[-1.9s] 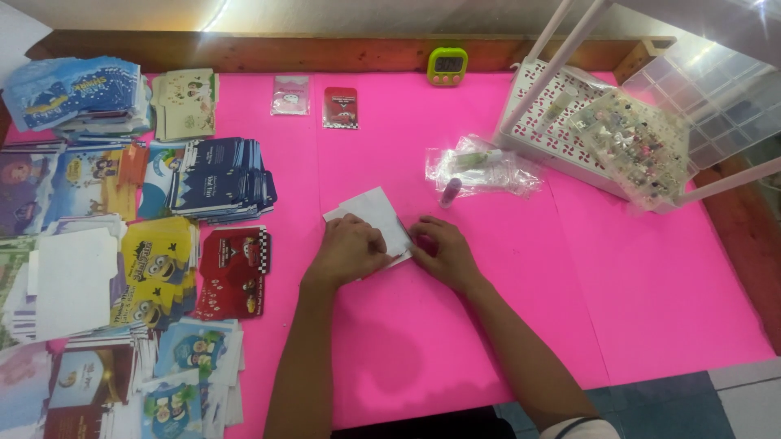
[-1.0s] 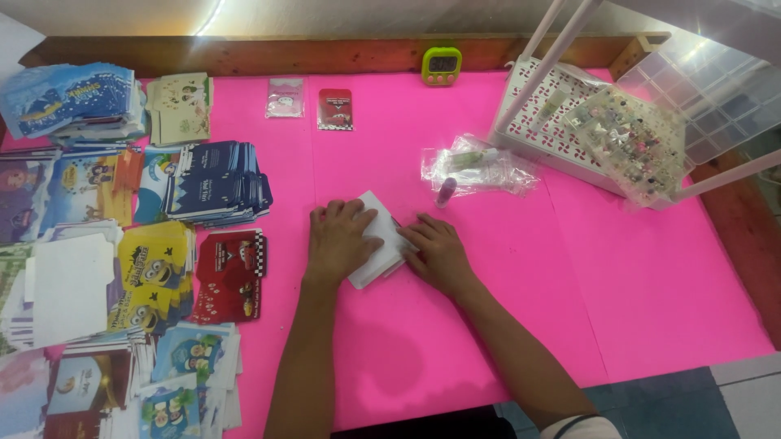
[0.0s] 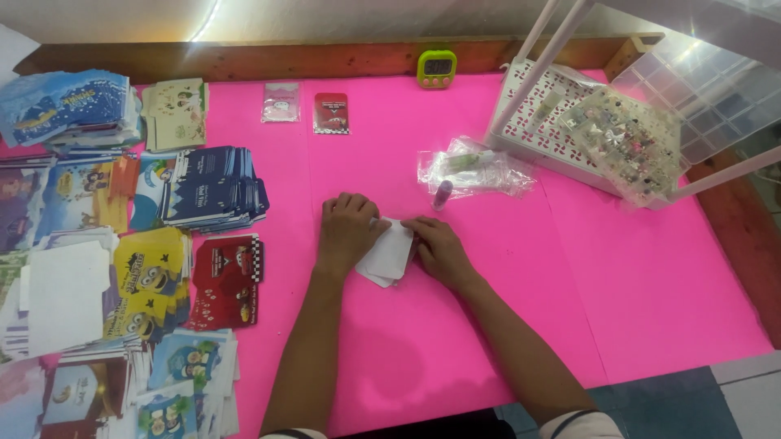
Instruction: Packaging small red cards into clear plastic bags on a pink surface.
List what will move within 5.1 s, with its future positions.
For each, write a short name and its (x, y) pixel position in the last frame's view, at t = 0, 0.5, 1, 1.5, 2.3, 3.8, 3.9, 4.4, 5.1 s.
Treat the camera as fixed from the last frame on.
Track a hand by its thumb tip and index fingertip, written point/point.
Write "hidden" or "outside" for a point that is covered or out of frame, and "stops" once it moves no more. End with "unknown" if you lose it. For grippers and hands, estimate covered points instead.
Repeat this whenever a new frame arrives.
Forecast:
left hand: (383, 220)/(374, 218) (381, 233)/(369, 230) (378, 223)/(382, 215) (381, 220)/(387, 208) (384, 220)/(386, 223) (353, 235)/(334, 214) (354, 235)/(337, 213) (350, 218)/(334, 215) (364, 220)/(343, 218)
right hand: (420, 240)/(403, 220) (411, 231)/(402, 216) (410, 241)/(406, 236) (408, 239)/(405, 236) (409, 239)/(396, 219) (395, 244)/(398, 221) stops

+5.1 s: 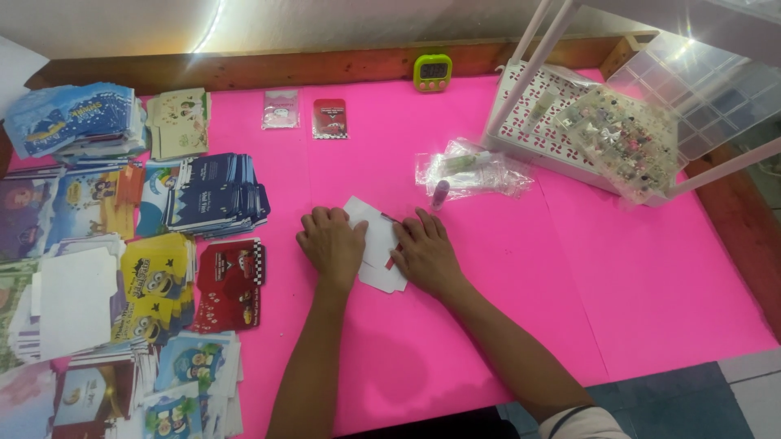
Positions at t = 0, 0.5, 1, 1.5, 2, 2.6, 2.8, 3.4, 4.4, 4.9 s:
red printed card with white back: (373, 237) (375, 237) (384, 235) (387, 241) (389, 243) (387, 237) (388, 234) (389, 213) stops
small clear plastic bag: hidden hidden hidden hidden hidden hidden hidden hidden (489, 185) (434, 228)
left hand: (364, 222)/(343, 220) (361, 222)/(343, 209) (390, 238)/(381, 195) (377, 243)/(386, 211) (379, 224)/(376, 221) (373, 223)/(384, 222) (362, 229)/(380, 217) (375, 227)/(375, 225) (376, 230)/(370, 201) (381, 227)/(388, 225)
right hand: (393, 250)/(396, 225) (394, 250)/(397, 225) (394, 252)/(397, 226) (409, 247)/(401, 229) (409, 249)/(402, 239) (401, 251)/(393, 238) (408, 242)/(404, 238) (472, 202)/(471, 194) (482, 191)/(482, 191) (455, 215)/(451, 216)

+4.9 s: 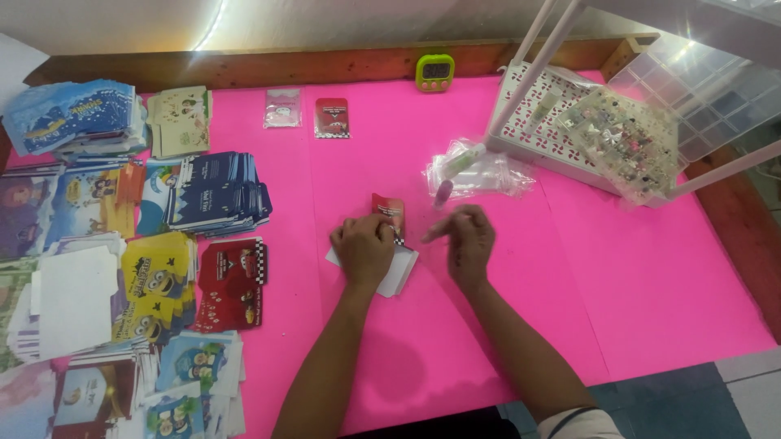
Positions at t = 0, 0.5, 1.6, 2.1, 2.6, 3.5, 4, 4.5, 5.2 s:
red printed card with white back: (388, 217) (384, 216) (384, 208) (396, 209) (392, 206) (399, 210) (407, 218) (390, 208) (381, 201)
small clear plastic bag: (437, 228) (383, 234) (421, 235) (431, 237) (410, 253) (427, 256) (421, 255) (424, 261) (426, 271)
left hand: (383, 227)/(390, 224) (375, 219)/(378, 229) (391, 219)/(387, 226) (398, 222)/(396, 229) (395, 228)/(393, 231) (399, 235)/(399, 238) (397, 241)/(398, 242) (386, 229)/(393, 230) (379, 224)/(341, 189)
right hand: (458, 215)/(454, 216) (393, 248)/(389, 220) (406, 231)/(428, 216) (411, 227)/(431, 219) (389, 250)/(397, 240) (410, 229)/(406, 226) (410, 233)/(412, 209) (423, 253)/(421, 244) (407, 246)/(408, 221)

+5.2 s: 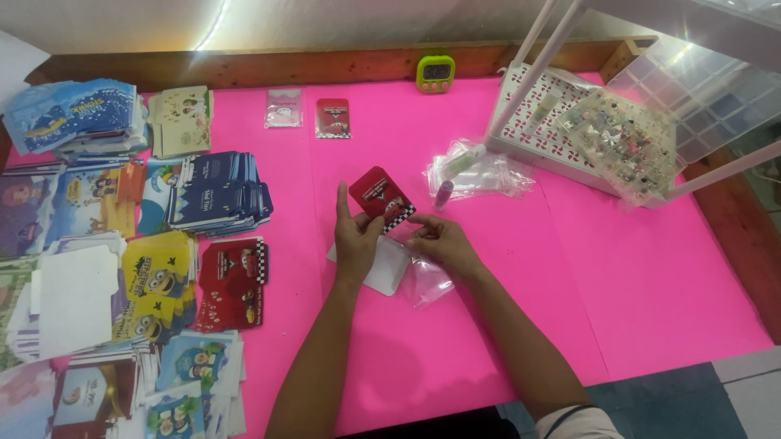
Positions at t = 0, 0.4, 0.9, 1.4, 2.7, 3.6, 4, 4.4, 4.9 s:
red printed card with white back: (382, 200) (386, 210) (389, 209) (391, 216) (381, 230) (378, 224) (390, 238) (395, 248) (402, 230)
small clear plastic bag: (426, 271) (410, 260) (416, 263) (412, 257) (421, 265) (418, 265) (420, 262) (425, 269) (419, 258)
left hand: (380, 224)/(341, 188) (381, 218)/(380, 206) (377, 216)/(381, 206) (378, 221)/(379, 204) (370, 216)/(362, 207) (366, 211)/(362, 200) (381, 220)/(380, 208) (393, 231)/(396, 216) (383, 219)/(384, 205)
right hand: (407, 246)/(409, 221) (410, 239)/(417, 228) (407, 236)/(407, 233) (410, 230)/(410, 226) (409, 243)/(409, 234) (408, 240)/(410, 226) (413, 236)/(415, 228) (412, 252)/(409, 245) (412, 233)/(411, 231)

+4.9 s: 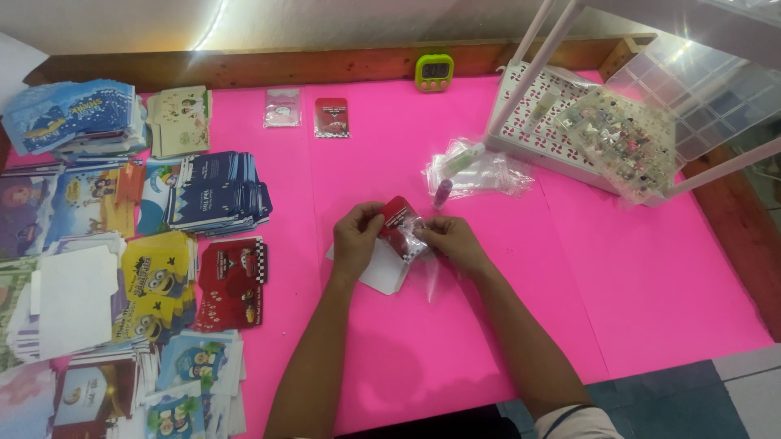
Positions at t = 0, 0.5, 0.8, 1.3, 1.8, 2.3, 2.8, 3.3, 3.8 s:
red printed card with white back: (402, 229) (414, 249) (417, 240) (419, 244) (420, 252) (418, 252) (418, 254) (413, 259) (416, 260)
left hand: (383, 218)/(383, 205) (391, 227)/(398, 220) (402, 229)/(399, 214) (393, 224)/(394, 218) (403, 230)/(400, 226) (406, 231)/(401, 227) (408, 229)/(400, 226) (405, 228)/(402, 229) (408, 238)/(405, 232)
right hand: (412, 232)/(411, 230) (405, 237)/(406, 222) (419, 225)/(420, 206) (410, 234)/(408, 225) (408, 236)/(411, 236) (406, 230)/(401, 218) (422, 216)/(404, 210) (409, 219)/(396, 212) (412, 217)/(398, 212)

